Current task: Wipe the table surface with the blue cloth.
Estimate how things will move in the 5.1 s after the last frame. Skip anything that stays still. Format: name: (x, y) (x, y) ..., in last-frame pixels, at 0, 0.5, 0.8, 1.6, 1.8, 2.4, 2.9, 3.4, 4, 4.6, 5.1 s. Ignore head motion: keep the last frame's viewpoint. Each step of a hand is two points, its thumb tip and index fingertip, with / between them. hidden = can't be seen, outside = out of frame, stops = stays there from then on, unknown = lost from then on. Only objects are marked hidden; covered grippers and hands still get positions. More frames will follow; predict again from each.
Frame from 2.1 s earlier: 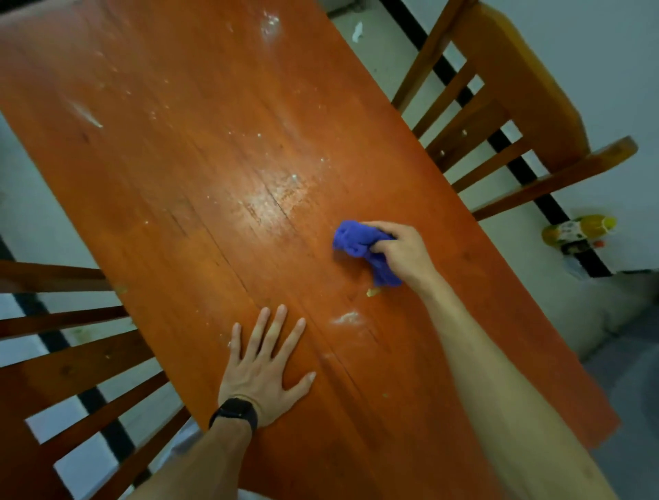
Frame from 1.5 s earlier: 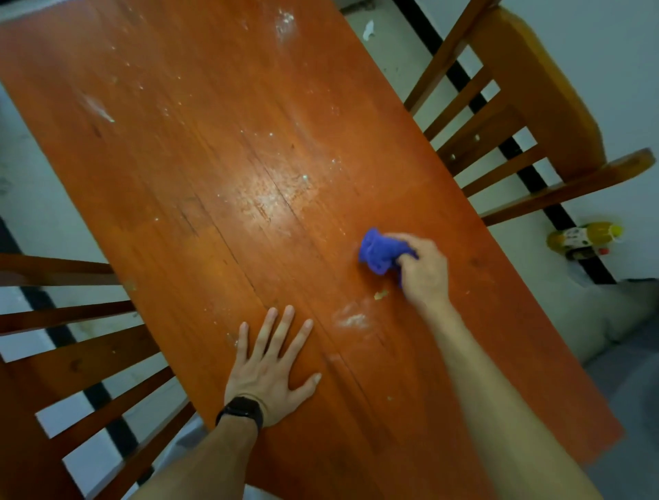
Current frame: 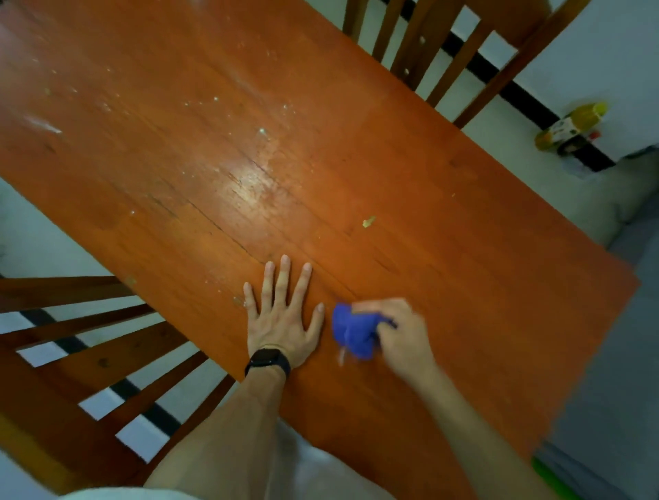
blue cloth: (356, 330) (319, 402) (347, 345) (303, 478) (374, 366) (393, 383) (457, 400) (335, 425) (280, 454) (294, 454) (270, 400)
left hand: (320, 303)/(302, 263) (317, 306)/(302, 266) (299, 329)/(289, 290) (299, 341)/(297, 305) (299, 339)/(296, 303) (305, 341)/(297, 302) (306, 342)/(299, 305) (307, 346)/(299, 306) (305, 342)/(295, 303) (302, 342)/(294, 301) (236, 381)/(214, 354)
right hand: (380, 330)/(352, 313) (341, 397)/(316, 377) (366, 362)/(354, 329) (329, 482)/(306, 451) (391, 392)/(386, 349) (398, 418)/(411, 376) (453, 414)/(476, 385) (324, 431)/(336, 418) (269, 465)/(267, 442) (290, 466)/(279, 447) (285, 411)/(259, 391)

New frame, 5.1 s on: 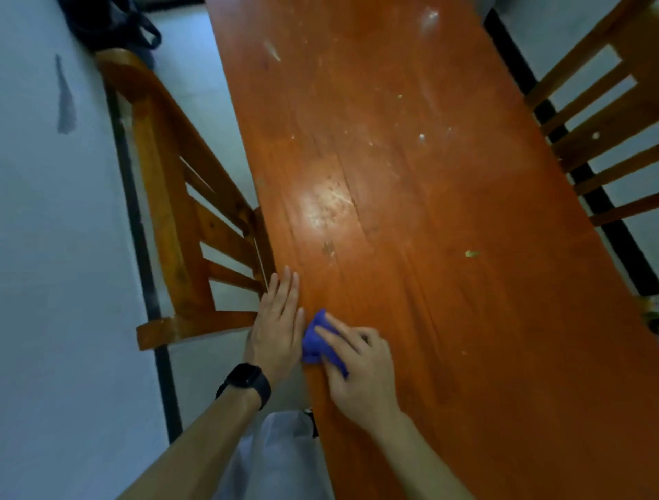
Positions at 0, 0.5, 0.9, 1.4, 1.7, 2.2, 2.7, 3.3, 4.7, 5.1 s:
blue cloth: (320, 340) (318, 388) (395, 331) (353, 448) (372, 466) (328, 393) (358, 337) (361, 336) (337, 172) (345, 188)
left hand: (301, 306)/(292, 275) (306, 304)/(295, 270) (314, 308)/(304, 275) (331, 357)/(334, 320) (312, 331)/(342, 289) (258, 195)/(297, 170) (303, 158)/(334, 152) (294, 162)/(337, 143) (283, 155)/(338, 140) (365, 99)/(400, 93)
right hand: (326, 358)/(316, 326) (332, 410)/(315, 378) (392, 364)/(393, 324) (355, 482)/(353, 428) (359, 476)/(396, 436) (322, 389)/(357, 372) (339, 349)/(372, 330) (338, 324)/(369, 351) (332, 175)/(352, 180) (328, 182)/(355, 195)

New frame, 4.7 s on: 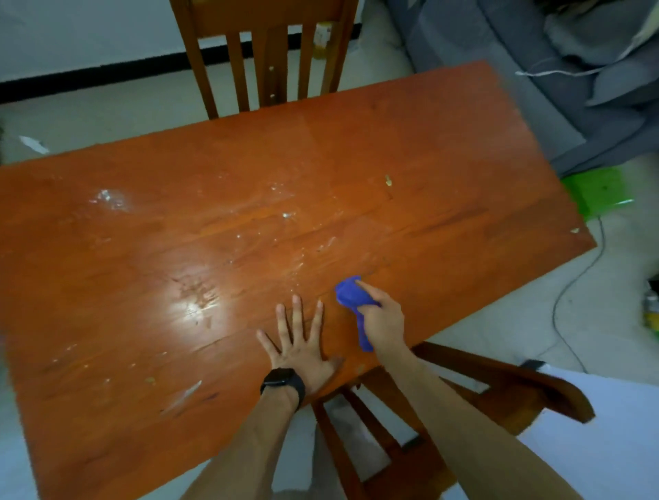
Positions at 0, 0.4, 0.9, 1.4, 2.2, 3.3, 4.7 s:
blue cloth: (354, 298) (367, 289) (394, 230) (382, 205) (322, 196) (309, 134) (239, 141)
left hand: (346, 353)/(318, 300) (271, 275)/(255, 239) (271, 273)/(257, 238) (270, 270)/(257, 237) (270, 272)/(257, 238) (273, 272)/(258, 238) (214, 175)/(177, 145)
right hand: (363, 302)/(359, 283) (365, 305)/(370, 279) (391, 251)/(400, 224) (384, 223)/(388, 200) (328, 206)/(321, 183) (316, 144)/(316, 119) (249, 145)/(239, 121)

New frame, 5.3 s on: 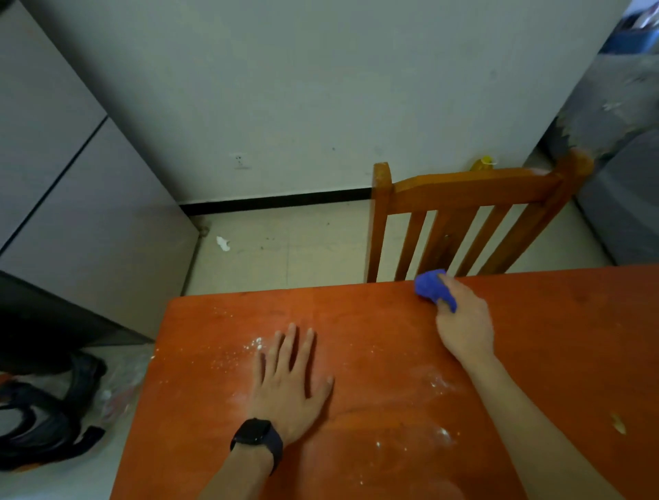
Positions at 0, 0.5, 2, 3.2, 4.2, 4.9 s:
blue cloth: (433, 288) (400, 277) (158, 326) (172, 364) (288, 308) (281, 418)
left hand: (332, 370)/(308, 324) (235, 384)/(216, 344) (101, 440)/(115, 396) (121, 430)/(127, 391) (143, 434)/(145, 389) (199, 416)/(190, 371)
right hand: (437, 298)/(439, 273) (401, 297)/(409, 263) (171, 326)/(146, 308) (197, 360)/(168, 343) (304, 332)/(295, 295) (311, 438)/(282, 400)

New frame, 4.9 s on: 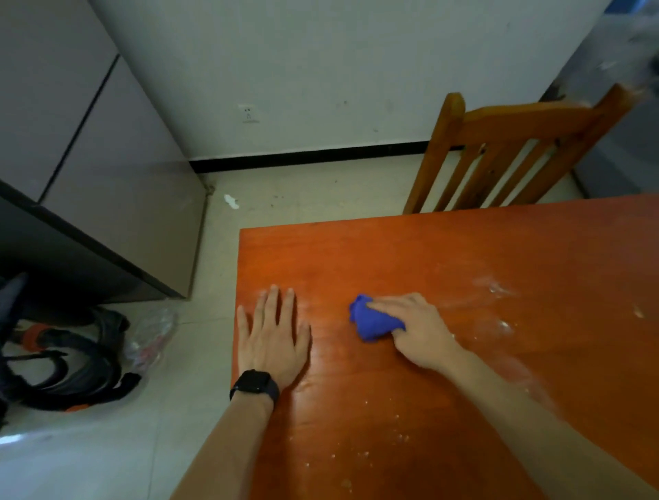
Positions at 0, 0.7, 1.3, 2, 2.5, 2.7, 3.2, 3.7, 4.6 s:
blue cloth: (372, 319) (452, 268) (512, 246) (481, 339) (502, 361) (573, 287) (579, 330) (559, 334) (435, 368)
left hand: (306, 317)/(288, 283) (404, 323)/(370, 284) (407, 321)/(373, 282) (406, 322)/(370, 284) (407, 324)/(371, 285) (406, 320)/(369, 284) (422, 328)/(397, 304) (412, 400)/(389, 359) (333, 392)/(350, 362)
right hand: (401, 331)/(370, 305) (471, 271)/(451, 245) (532, 266)/(517, 231) (513, 363)/(480, 324) (527, 386)/(500, 344) (595, 302)/(580, 277) (602, 351)/(584, 320) (577, 363)/(571, 326) (449, 397)/(437, 361)

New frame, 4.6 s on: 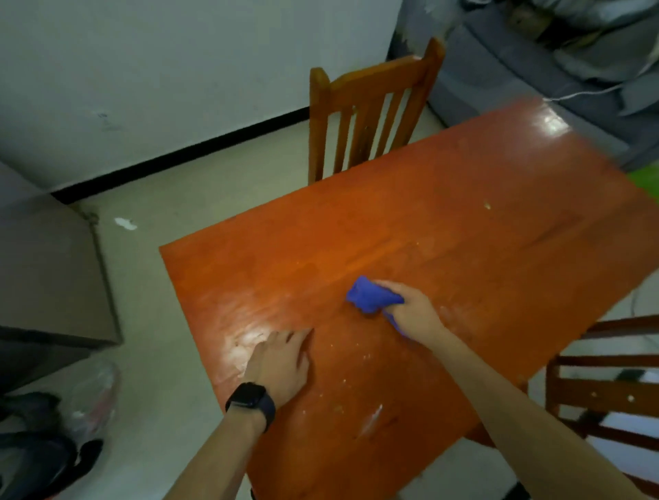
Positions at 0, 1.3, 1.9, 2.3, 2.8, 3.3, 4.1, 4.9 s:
blue cloth: (372, 297) (455, 305) (471, 365) (427, 356) (412, 346) (561, 321) (506, 378) (390, 380)
left hand: (304, 348)/(308, 320) (361, 264)/(374, 242) (364, 268)/(377, 245) (363, 269)/(377, 245) (387, 267)/(413, 259) (472, 278)/(497, 269) (470, 275)/(491, 271) (403, 334)/(430, 356)
right hand: (387, 313)/(372, 291) (453, 328)/(463, 304) (454, 388)/(483, 369) (419, 380)/(437, 357) (404, 371)/(420, 344) (557, 338)/(585, 323) (497, 395)/(519, 379) (365, 388)/(396, 391)

